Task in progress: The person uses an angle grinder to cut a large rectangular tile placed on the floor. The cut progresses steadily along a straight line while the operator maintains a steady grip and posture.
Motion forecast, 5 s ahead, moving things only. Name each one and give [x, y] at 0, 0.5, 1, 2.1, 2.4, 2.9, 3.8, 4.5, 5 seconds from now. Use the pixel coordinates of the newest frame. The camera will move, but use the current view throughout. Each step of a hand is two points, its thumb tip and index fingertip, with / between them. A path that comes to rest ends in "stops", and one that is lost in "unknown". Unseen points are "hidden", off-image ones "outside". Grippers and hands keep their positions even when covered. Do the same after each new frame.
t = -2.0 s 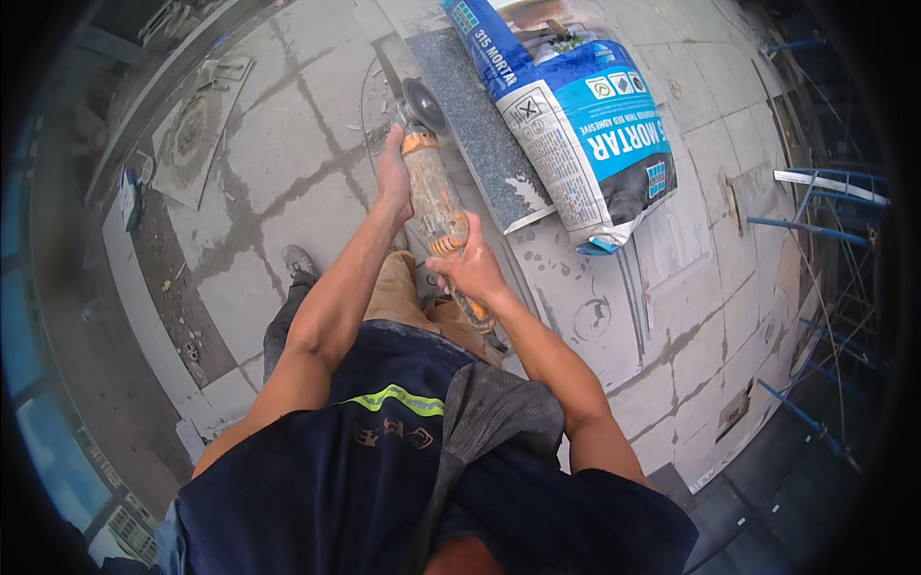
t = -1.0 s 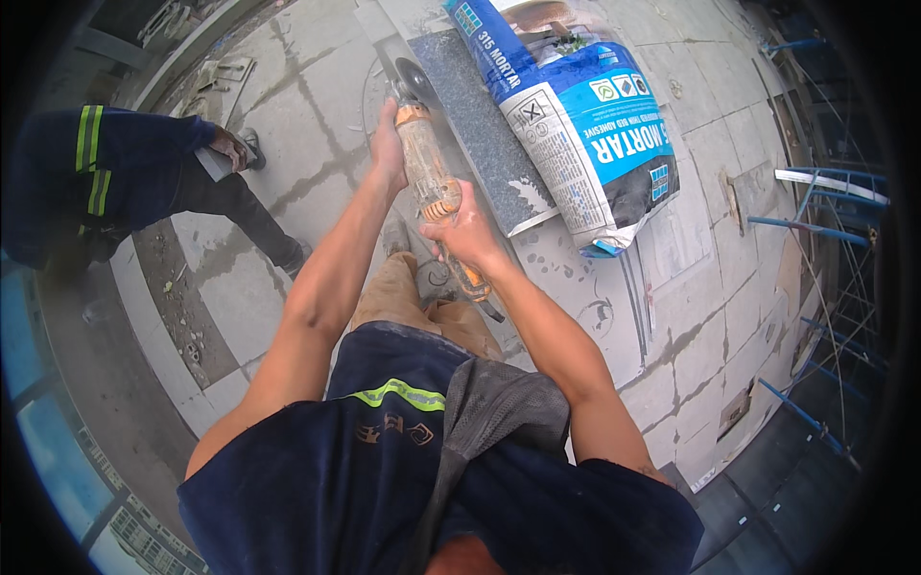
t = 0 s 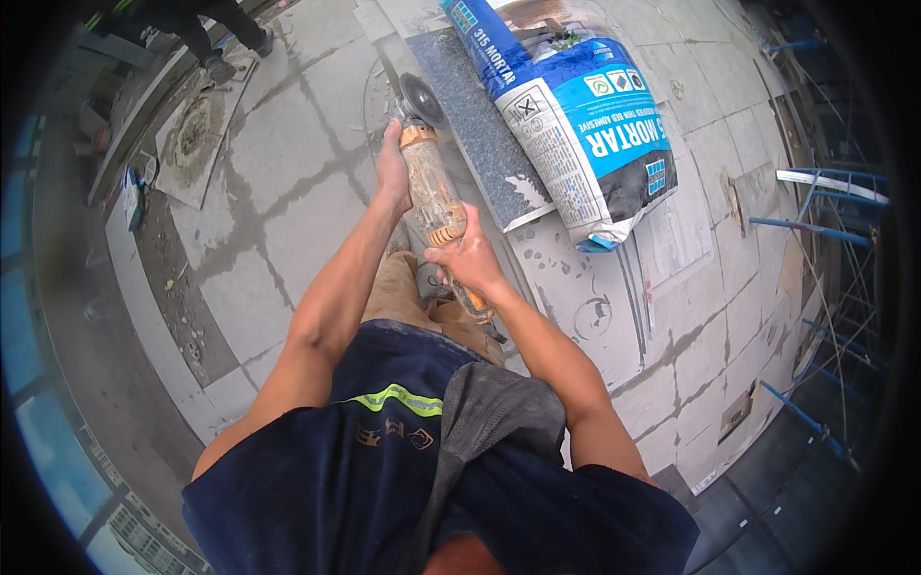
orange angle grinder: [435, 194] [427, 172] [432, 186] [436, 196] [430, 177] [435, 193] [435, 198] [427, 171] [436, 201]
left hand: [394, 121]/[431, 137] [389, 99]/[423, 112] [386, 112]/[425, 126] [394, 121]/[431, 135] [388, 106]/[423, 119] [390, 116]/[429, 132] [395, 123]/[430, 137] [386, 99]/[423, 113] [395, 128]/[432, 142]
right hand: [426, 252]/[454, 208] [417, 223]/[442, 183] [422, 241]/[448, 197] [426, 251]/[451, 209] [420, 232]/[443, 191] [427, 248]/[449, 206] [425, 256]/[449, 212] [418, 225]/[442, 183] [428, 260]/[453, 214]

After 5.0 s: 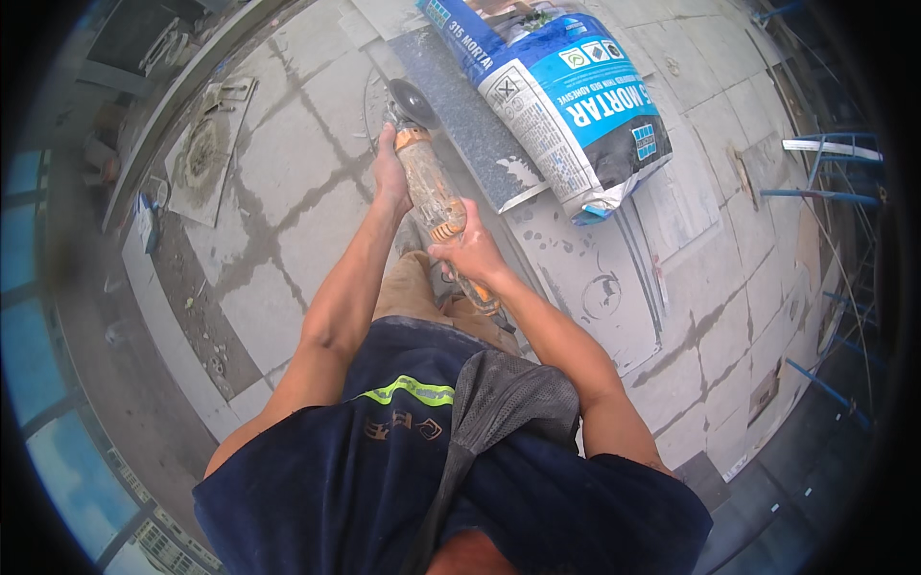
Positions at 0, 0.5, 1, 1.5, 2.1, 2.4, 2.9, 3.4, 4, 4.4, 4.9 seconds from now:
orange angle grinder: [433, 193] [438, 205] [430, 188] [422, 166] [436, 199] [441, 208] [430, 192] [425, 171] [438, 205] [443, 217] [432, 196]
left hand: [388, 126]/[425, 136] [390, 136]/[430, 147] [384, 121]/[423, 132] [379, 102]/[416, 113] [387, 130]/[427, 143] [390, 138]/[432, 150] [381, 123]/[422, 136] [376, 105]/[415, 118] [385, 137]/[428, 147] [389, 146]/[433, 155] [384, 129]/[423, 139]
right hand: [429, 249]/[452, 204] [437, 264]/[457, 219] [427, 245]/[448, 201] [418, 220]/[440, 178] [433, 257]/[456, 212] [437, 267]/[461, 221] [429, 248]/[449, 203] [419, 224]/[438, 181] [437, 265]/[457, 218] [443, 277]/[463, 229] [432, 254]/[452, 208]

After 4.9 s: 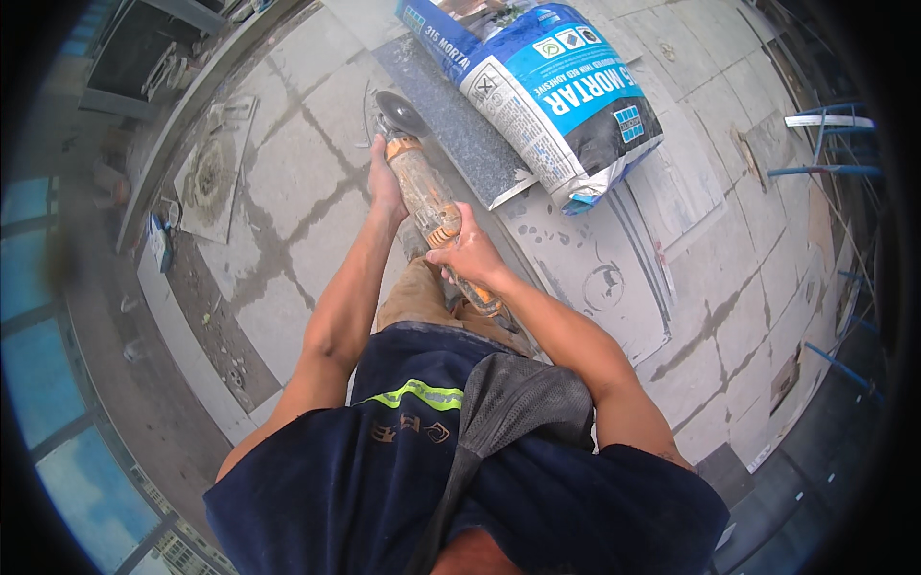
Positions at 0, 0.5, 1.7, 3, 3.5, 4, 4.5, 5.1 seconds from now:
orange angle grinder: [427, 198] [426, 195] [429, 199] [435, 210] [424, 184] [426, 182] [439, 211] [444, 222]
left hand: [376, 137]/[415, 143] [373, 133]/[414, 139] [377, 138]/[417, 145] [382, 148]/[426, 154] [373, 126]/[414, 132] [378, 123]/[415, 130] [387, 146]/[429, 154] [393, 157]/[434, 163]
right hand: [430, 255]/[449, 209] [427, 250]/[446, 203] [430, 257]/[450, 210] [438, 266]/[458, 220] [423, 238]/[441, 195] [424, 236]/[444, 194] [440, 268]/[462, 220] [446, 277]/[467, 230]

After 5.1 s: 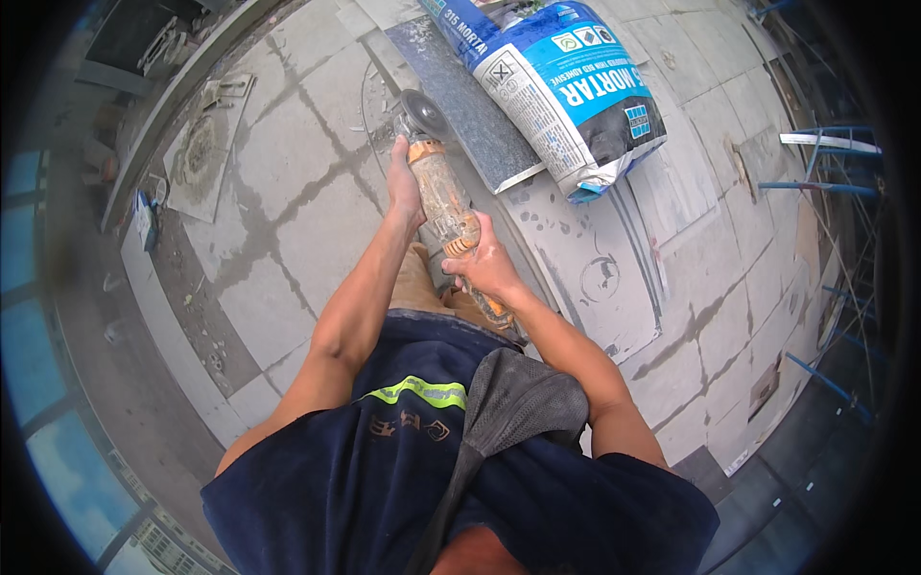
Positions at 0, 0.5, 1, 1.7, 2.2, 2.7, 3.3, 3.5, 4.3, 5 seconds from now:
orange angle grinder: [445, 206] [434, 178] [432, 167] [448, 211] [443, 199] [435, 170] [445, 199] stops
left hand: [398, 137]/[438, 146] [386, 112]/[426, 123] [387, 105]/[425, 115] [399, 142]/[440, 154] [395, 131]/[436, 141] [389, 106]/[426, 116] [399, 129]/[438, 140] stops
right hand: [443, 261]/[466, 215] [433, 231]/[451, 189] [429, 222]/[447, 180] [446, 268]/[470, 222] [442, 254]/[464, 210] [431, 227]/[452, 184] [442, 255]/[464, 210] stops

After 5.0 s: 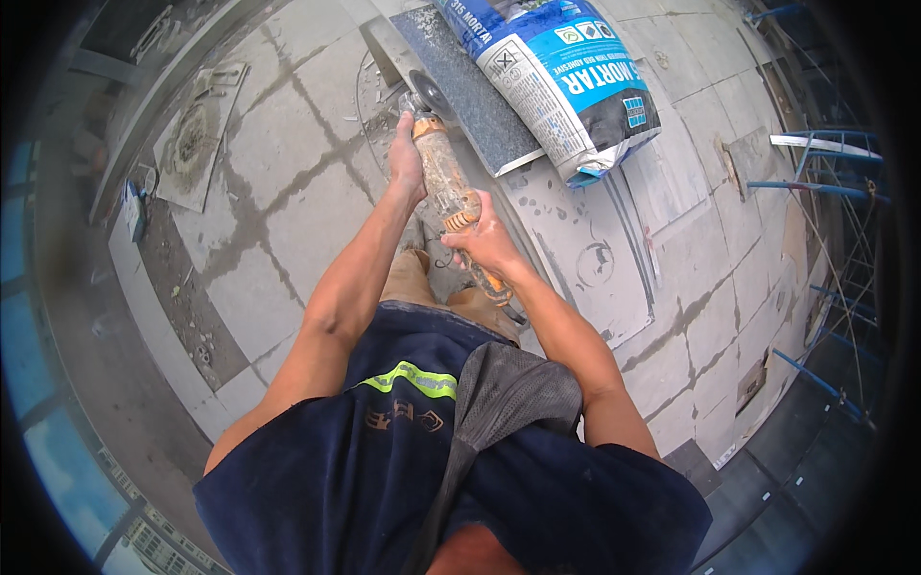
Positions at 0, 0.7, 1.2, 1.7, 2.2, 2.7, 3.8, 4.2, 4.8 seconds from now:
orange angle grinder: [448, 184] [453, 198] [443, 173] [444, 169] [454, 192] [444, 174] [451, 191] [455, 203] [442, 172]
right hand: [441, 239]/[463, 197] [451, 254]/[471, 209] [438, 229]/[458, 186] [437, 223]/[457, 182] [450, 247]/[468, 205] [440, 227]/[459, 184] [445, 246]/[464, 203] [450, 258]/[469, 214] [437, 227]/[457, 187]

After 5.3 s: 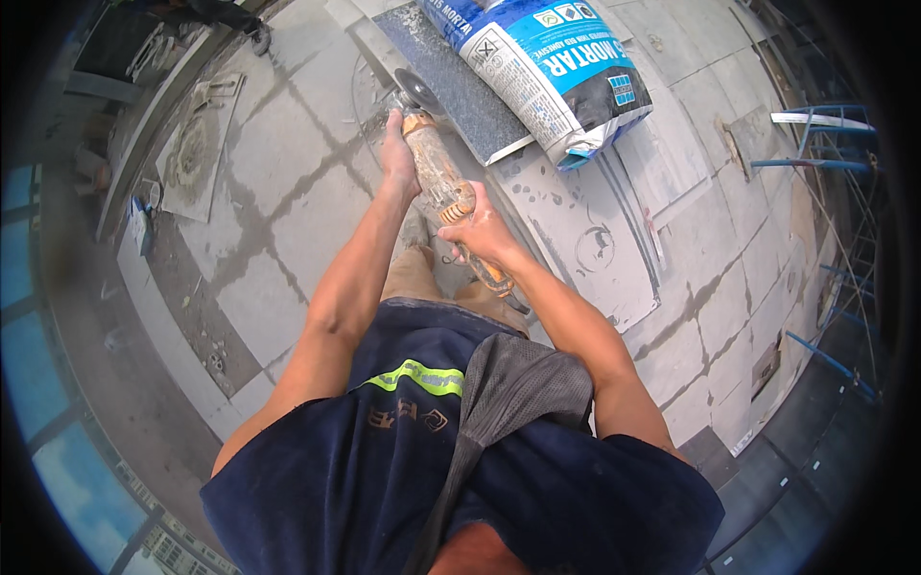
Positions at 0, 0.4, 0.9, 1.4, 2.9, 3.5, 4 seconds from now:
orange angle grinder: [440, 178] [448, 192] [452, 200] [434, 166] [453, 202] [432, 166] [449, 195]
left hand: [393, 111]/[427, 119] [399, 123]/[432, 132] [402, 130]/[435, 137] [384, 103]/[421, 110] [402, 133]/[438, 141] [384, 103]/[421, 109] [398, 126]/[435, 133]
right hand: [439, 231]/[457, 189] [447, 248]/[466, 201] [452, 255]/[471, 210] [432, 223]/[450, 184] [452, 259]/[469, 214] [434, 222]/[451, 179] [448, 253]/[467, 207]

